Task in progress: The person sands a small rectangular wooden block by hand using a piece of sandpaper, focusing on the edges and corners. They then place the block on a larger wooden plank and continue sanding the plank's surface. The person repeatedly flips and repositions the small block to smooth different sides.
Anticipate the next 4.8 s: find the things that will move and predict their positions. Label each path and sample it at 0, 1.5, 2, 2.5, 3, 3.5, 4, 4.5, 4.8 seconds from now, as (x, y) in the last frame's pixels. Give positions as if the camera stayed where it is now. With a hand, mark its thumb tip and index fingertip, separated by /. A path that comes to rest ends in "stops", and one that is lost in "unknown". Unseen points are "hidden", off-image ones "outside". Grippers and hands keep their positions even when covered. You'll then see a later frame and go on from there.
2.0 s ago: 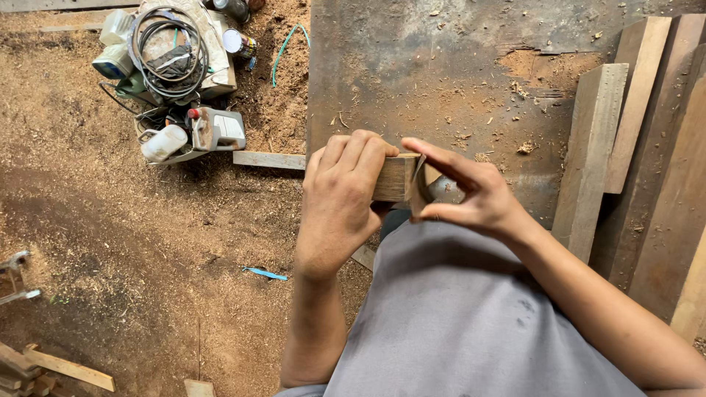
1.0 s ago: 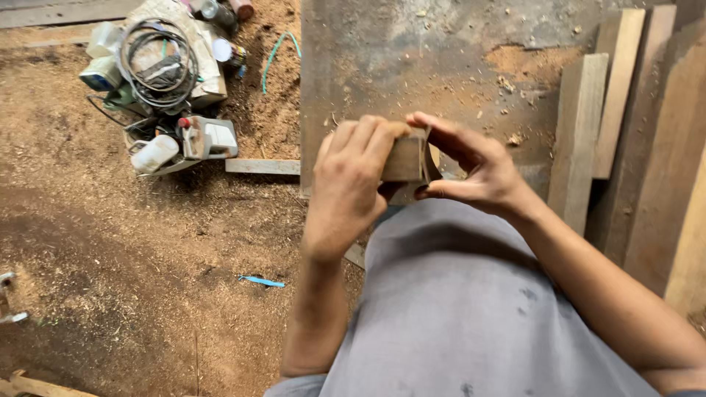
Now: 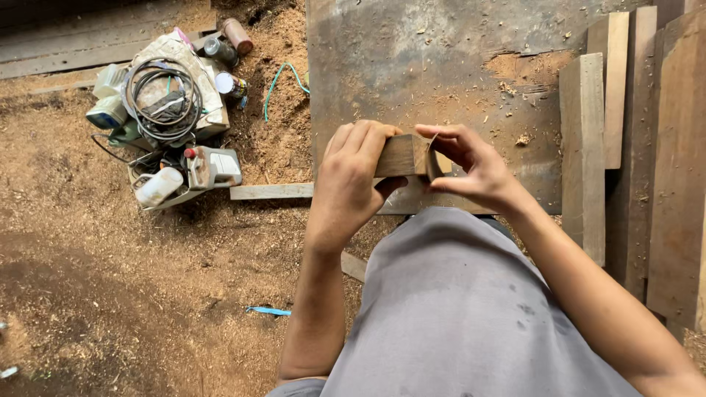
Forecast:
rectangular wooden block: (402, 156) (384, 141) (388, 138) (397, 143) (391, 141) (397, 149) (419, 148) (449, 135) (463, 122)
piece of brown sandpaper: (434, 160) (410, 149) (418, 148) (428, 152) (416, 146) (422, 152) (446, 149) (465, 138) (468, 137)
left hand: (401, 180)/(397, 132) (375, 161)/(382, 106) (376, 155)/(374, 113) (383, 163)/(380, 120) (379, 159)/(377, 121) (390, 163)/(390, 126) (396, 157)/(409, 125) (414, 150)/(442, 102) (465, 141)/(460, 98)
right hand: (428, 185)/(426, 129) (414, 182)/(410, 117) (413, 174)/(412, 116) (413, 172)/(413, 114) (403, 177)/(400, 113) (413, 180)/(403, 120) (428, 172)/(422, 123) (457, 168)/(451, 116) (456, 159)/(450, 123)

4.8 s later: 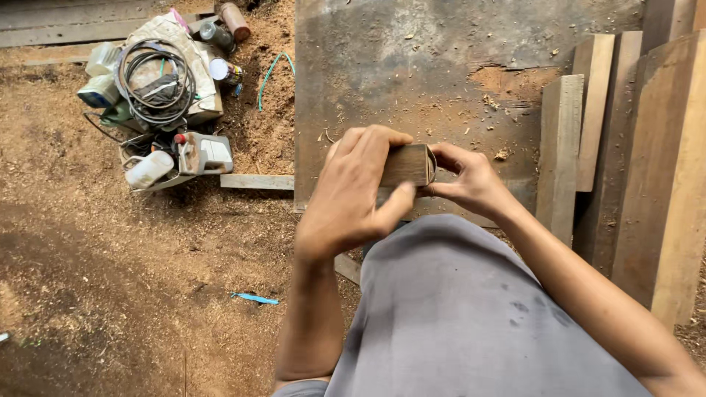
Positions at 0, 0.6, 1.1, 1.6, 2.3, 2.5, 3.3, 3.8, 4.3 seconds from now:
rectangular wooden block: (405, 167) (390, 151) (401, 165) (412, 165) (380, 167) (375, 167) (376, 168) (385, 166) (379, 159)
piece of brown sandpaper: (431, 165) (405, 155) (418, 166) (428, 165) (404, 166) (400, 165) (403, 161) (414, 150) (399, 158)
left hand: (406, 185)/(403, 143) (366, 113)/(363, 133) (381, 128)/(375, 148) (394, 129)/(387, 146) (349, 132)/(354, 151) (343, 133)/(349, 150) (353, 135)/(354, 155) (357, 132)/(358, 151) (355, 129)/(352, 151)
right hand: (418, 187)/(414, 149) (401, 190)/(398, 122) (411, 197)/(402, 130) (413, 188)/(406, 137) (411, 193)/(401, 140) (413, 180)/(401, 143) (412, 169)/(403, 136) (418, 157)/(418, 139) (418, 169)/(413, 152)

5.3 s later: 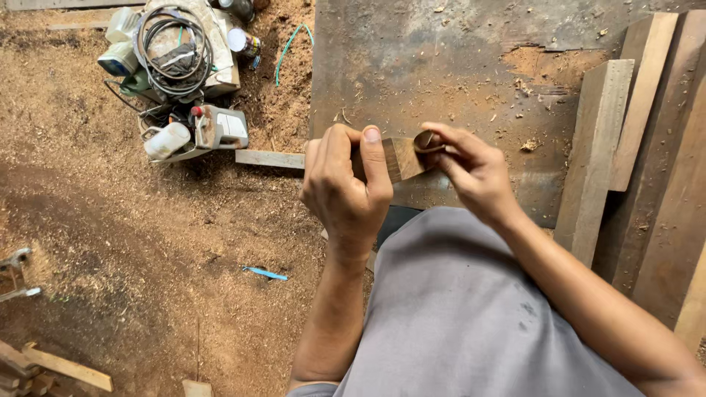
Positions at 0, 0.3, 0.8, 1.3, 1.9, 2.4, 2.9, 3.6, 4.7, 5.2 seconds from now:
rectangular wooden block: (399, 159) (402, 158) (397, 159) (404, 151) (441, 143) (457, 135) (435, 150) (372, 166) (379, 171) (399, 182)
piece of brown sandpaper: (428, 143) (432, 146) (429, 158) (432, 157) (459, 142) (482, 159) (463, 154) (417, 154) (406, 157) (433, 163)
left hand: (371, 128)/(366, 152) (377, 127)/(369, 149) (371, 127)/(364, 149) (377, 118)/(373, 145) (426, 108)/(421, 123) (442, 99)/(433, 117) (421, 114)/(412, 135) (330, 132)/(342, 148) (357, 139)/(362, 152) (393, 155)/(383, 163)
right hand: (436, 156)/(424, 123) (435, 151)/(425, 132) (439, 167)/(429, 145) (446, 176)/(438, 147) (460, 158)/(457, 117) (484, 167)/(483, 157) (462, 188)/(463, 178) (423, 164)/(423, 160) (419, 176)/(409, 169) (433, 147)/(425, 147)

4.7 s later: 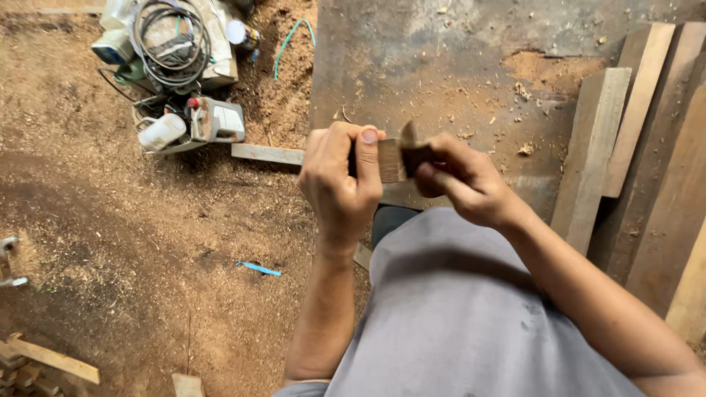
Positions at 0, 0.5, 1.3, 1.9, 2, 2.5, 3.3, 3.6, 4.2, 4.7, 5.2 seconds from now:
rectangular wooden block: (389, 161) (408, 173) (437, 167) (413, 167) (413, 169) (415, 171) (394, 182) (397, 181) (396, 176) (397, 170) (394, 164)
piece of brown sandpaper: (414, 151) (439, 160) (471, 169) (439, 173) (437, 175) (438, 164) (420, 191) (425, 182) (419, 181) (422, 176) (425, 175)
left hand: (370, 127)/(373, 141) (405, 146)/(392, 155) (434, 137)/(424, 143) (412, 135)/(399, 146) (413, 137)/(402, 147) (415, 137)/(406, 147) (395, 150)/(384, 159) (396, 149)/(386, 161) (394, 144)/(389, 151) (393, 139)/(384, 149) (385, 124)/(376, 140)
right hand: (425, 171)/(416, 164) (439, 143)/(431, 143) (469, 193)/(471, 180) (428, 207)/(439, 138) (428, 212)/(441, 141) (420, 191)/(434, 138) (405, 219)/(422, 158) (407, 204)/(426, 144) (411, 218)/(425, 143) (407, 199)/(420, 136) (410, 199)/(423, 136)

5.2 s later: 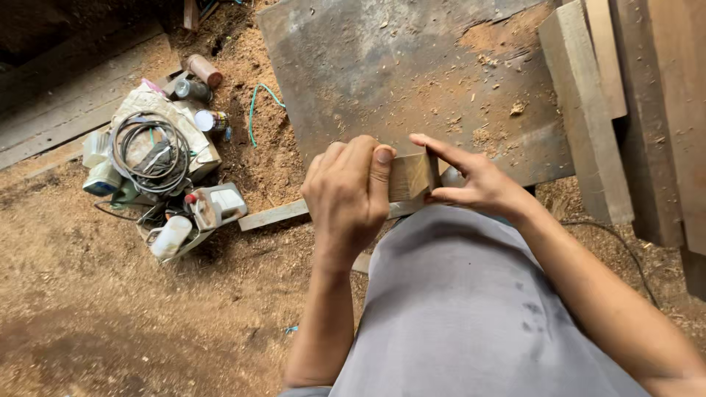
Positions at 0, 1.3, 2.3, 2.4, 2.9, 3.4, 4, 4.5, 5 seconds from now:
rectangular wooden block: (408, 176) (409, 172) (451, 159) (440, 155) (418, 184) (445, 160) (463, 161) (449, 163) (473, 154)
piece of brown sandpaper: (432, 171) (428, 169) (512, 149) (498, 153) (446, 198) (506, 151) (502, 123) (465, 158) (473, 143)
left hand: (384, 144)/(379, 161) (398, 142)/(386, 157) (485, 181)/(451, 132) (477, 177)/(445, 128) (457, 187)/(452, 145) (466, 183)/(416, 125) (507, 218)/(449, 111) (445, 140)/(432, 95) (455, 127)/(457, 100)
right hand: (428, 200)/(414, 135) (425, 204)/(410, 131) (502, 198)/(487, 96) (491, 201)/(469, 103) (462, 234)/(421, 160) (503, 200)/(485, 105) (524, 147)/(530, 71) (476, 152)/(469, 168) (479, 133)/(477, 151)

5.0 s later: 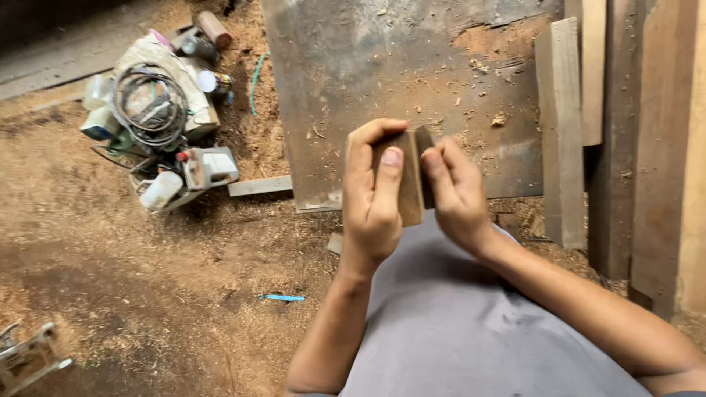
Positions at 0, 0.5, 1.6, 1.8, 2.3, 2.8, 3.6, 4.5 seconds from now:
rectangular wooden block: (406, 179) (392, 190) (409, 170) (412, 178) (413, 205) (412, 204) (394, 178) (391, 191)
piece of brown sandpaper: (425, 163) (419, 171) (424, 174) (421, 166) (423, 171) (426, 178) hidden hidden
left hand: (390, 151)/(397, 123) (376, 163)/(384, 137) (407, 172)/(390, 124) (424, 173)/(387, 116) (451, 184)/(396, 118) (460, 184)/(405, 116) (435, 180)/(421, 142) (416, 173)/(414, 141)
right hand: (429, 154)/(429, 170) (423, 172)/(428, 187) (424, 204)/(431, 193) (432, 217)/(432, 201) (438, 187)/(431, 182) (432, 218)/(432, 207) (420, 215)/(416, 183) (427, 196)/(412, 181)

